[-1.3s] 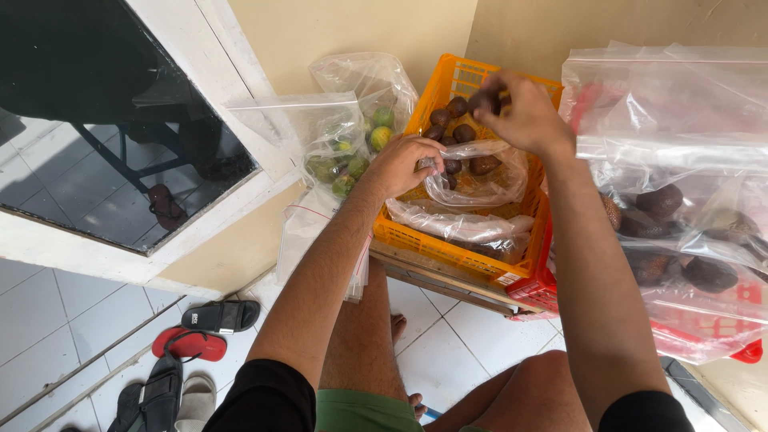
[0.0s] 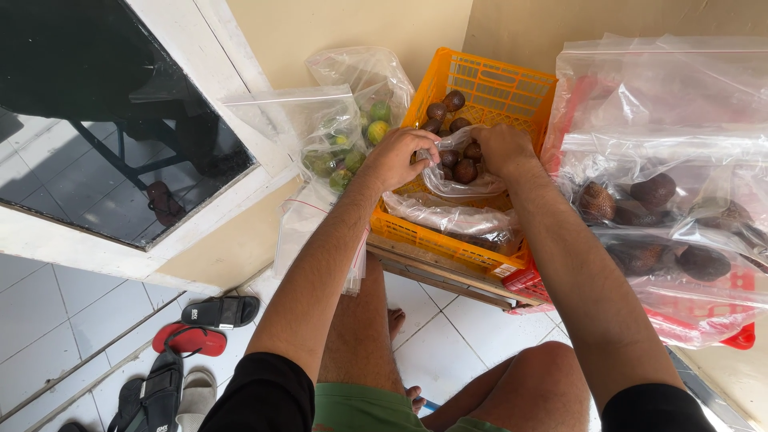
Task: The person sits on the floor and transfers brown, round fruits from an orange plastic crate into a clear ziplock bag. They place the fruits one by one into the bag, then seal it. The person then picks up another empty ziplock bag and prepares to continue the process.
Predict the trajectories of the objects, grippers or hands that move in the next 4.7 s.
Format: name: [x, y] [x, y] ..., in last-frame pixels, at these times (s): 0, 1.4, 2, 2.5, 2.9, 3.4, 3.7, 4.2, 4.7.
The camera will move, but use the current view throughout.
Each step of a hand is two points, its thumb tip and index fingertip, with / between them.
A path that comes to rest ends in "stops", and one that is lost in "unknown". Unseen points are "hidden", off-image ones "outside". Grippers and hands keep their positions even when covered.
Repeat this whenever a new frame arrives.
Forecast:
handful of brown round fruit: [460, 126] [460, 126] [457, 113] [493, 44] [499, 114] [481, 160] [480, 164] [480, 169] [480, 173]
right hand: [490, 154]/[475, 139] [479, 149]/[475, 141] [455, 132]/[454, 116] [488, 31]/[499, 35] [505, 99]/[492, 90] [482, 172]/[492, 150] [481, 173]/[487, 154] [484, 169]/[491, 149] [508, 155]/[515, 136]

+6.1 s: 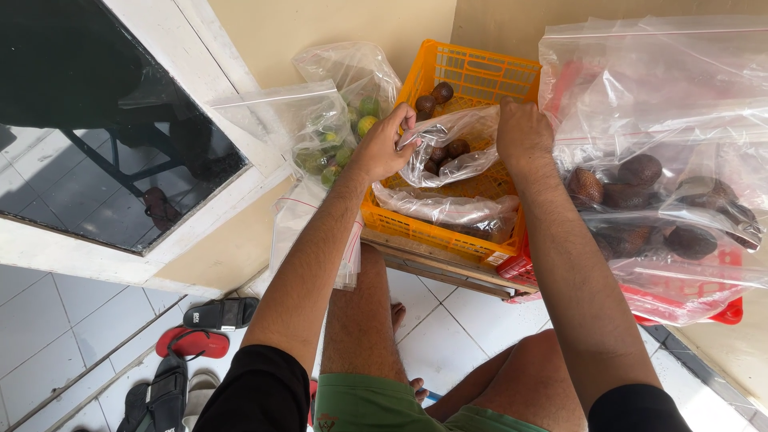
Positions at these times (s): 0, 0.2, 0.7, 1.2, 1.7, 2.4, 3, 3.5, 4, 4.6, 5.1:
clear ziplock bag: [449, 146] [447, 149] [456, 143] [461, 154] [463, 149] [451, 151] [459, 151] [460, 158] [461, 165] [456, 162] [449, 166]
left hand: [413, 147]/[412, 128] [414, 146]/[411, 129] [409, 149]/[414, 124] [432, 147]/[423, 116] [401, 139]/[414, 114] [396, 146]/[399, 127] [397, 144]/[387, 122] [370, 144]/[373, 141] [391, 136]/[379, 134] [370, 133]/[374, 134] [374, 140]/[375, 124]
right hand: [514, 126]/[508, 119] [494, 122]/[495, 113] [502, 133]/[500, 110] [481, 145]/[494, 138] [504, 132]/[523, 98] [508, 123]/[503, 108] [518, 132]/[516, 120] [571, 132]/[552, 117] [547, 141]/[546, 133] [552, 139]/[543, 128] [535, 163]/[531, 113]

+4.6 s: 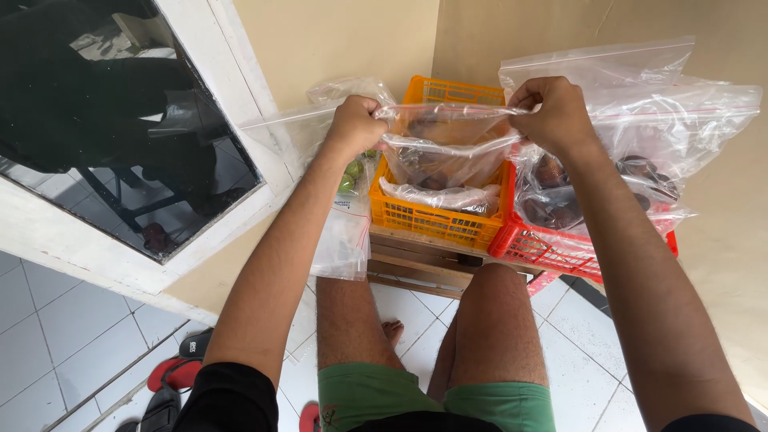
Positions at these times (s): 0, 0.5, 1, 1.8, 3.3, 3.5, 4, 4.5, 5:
left hand: [382, 128]/[386, 127] [389, 125]/[389, 115] [383, 108]/[385, 108] [371, 97]/[370, 98] [360, 115]/[367, 96] [365, 117]/[373, 108] [378, 127]/[384, 122] [369, 125]/[377, 125] [376, 122]/[377, 117]
right hand: [515, 121]/[508, 113] [505, 129]/[498, 100] [523, 104]/[524, 112] [528, 98]/[549, 96] [570, 122]/[541, 90] [546, 132]/[529, 109] [541, 111]/[544, 115] [529, 131]/[517, 107] [545, 98]/[537, 91]

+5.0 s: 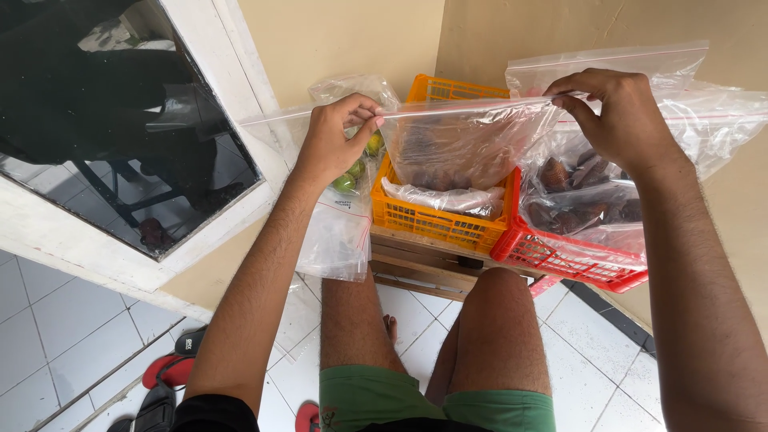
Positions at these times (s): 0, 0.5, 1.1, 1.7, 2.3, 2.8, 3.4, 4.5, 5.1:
clear ziplock bag: [458, 142] [442, 145] [456, 188] [451, 223] [451, 228] [448, 211] [453, 175] [463, 172] [463, 168]
left hand: [382, 119]/[382, 114] [392, 137]/[377, 101] [383, 183]/[392, 181] [401, 200]/[417, 189] [409, 204]/[419, 195] [399, 177]/[404, 172] [383, 153]/[386, 148] [413, 155]/[419, 152] [401, 151]/[408, 149]
right hand: [556, 99]/[548, 91] [508, 122]/[500, 92] [523, 94]/[463, 112] [439, 201]/[431, 194] [430, 198]/[425, 194] [510, 194]/[434, 187] [525, 185]/[524, 184] [430, 157]/[428, 150] [417, 151]/[417, 148]

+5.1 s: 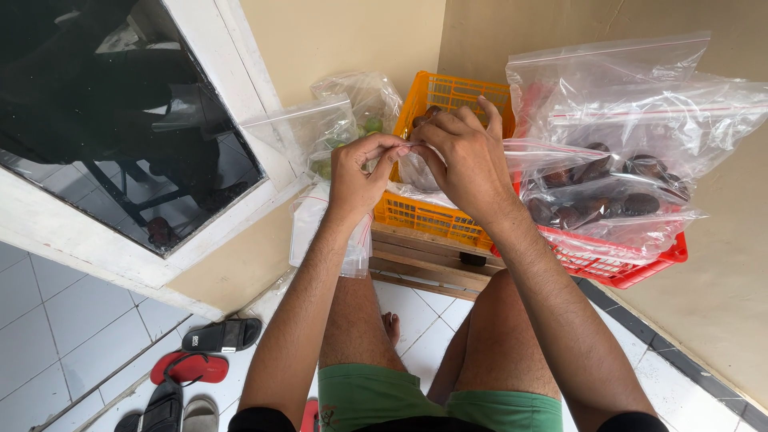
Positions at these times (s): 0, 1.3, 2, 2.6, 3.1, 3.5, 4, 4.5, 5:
clear ziplock bag: [462, 163] [451, 166] [452, 164] [455, 157] [459, 158] [458, 155] [441, 171] [448, 161] [449, 151]
left hand: [400, 147]/[407, 145] [402, 148]/[407, 146] [391, 145]/[397, 144] [375, 137]/[377, 135] [372, 138]/[375, 138] [371, 141]/[373, 142] [378, 152]/[384, 149] [366, 144]/[367, 142] [363, 139]/[360, 139]
right hand: [416, 146]/[416, 143] [455, 146]/[457, 143] [496, 140]/[499, 135] [537, 130]/[540, 124] [554, 127]/[565, 126] [542, 133]/[563, 103] [426, 157]/[425, 146] [528, 134]/[529, 133] [545, 131]/[532, 129]

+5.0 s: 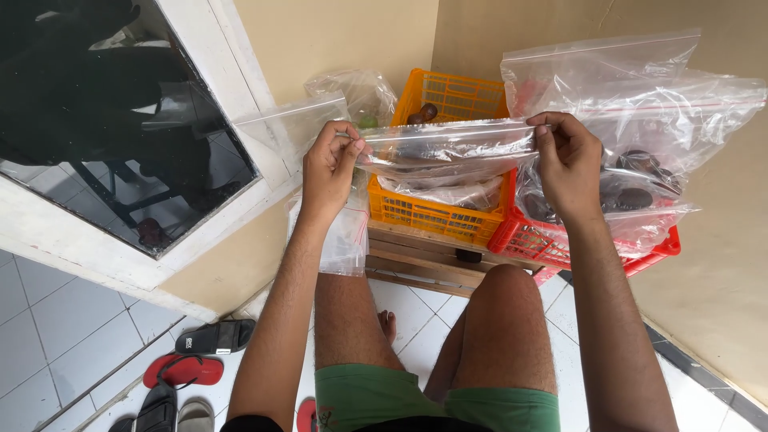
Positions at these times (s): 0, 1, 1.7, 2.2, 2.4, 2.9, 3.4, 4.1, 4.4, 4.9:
clear ziplock bag: [446, 149] [443, 165] [440, 163] [446, 164] [443, 166] [446, 170] [443, 170] [434, 171] [437, 172] [449, 171]
left hand: [359, 138]/[357, 138] [387, 192]/[377, 161] [364, 151]/[378, 157] [377, 161]/[379, 163] [372, 158]/[379, 149] [385, 181]/[387, 172] [379, 162]/[385, 163] [380, 167]/[380, 168] [382, 167]/[380, 167] [424, 175]/[425, 172]
right hand: [541, 129]/[528, 127] [515, 157]/[512, 145] [524, 149]/[505, 152] [510, 148]/[507, 142] [515, 148]/[509, 144] [494, 168]/[494, 158] [504, 163]/[495, 161] [464, 173]/[459, 166] [464, 178]/[459, 170] [467, 168]/[464, 166]

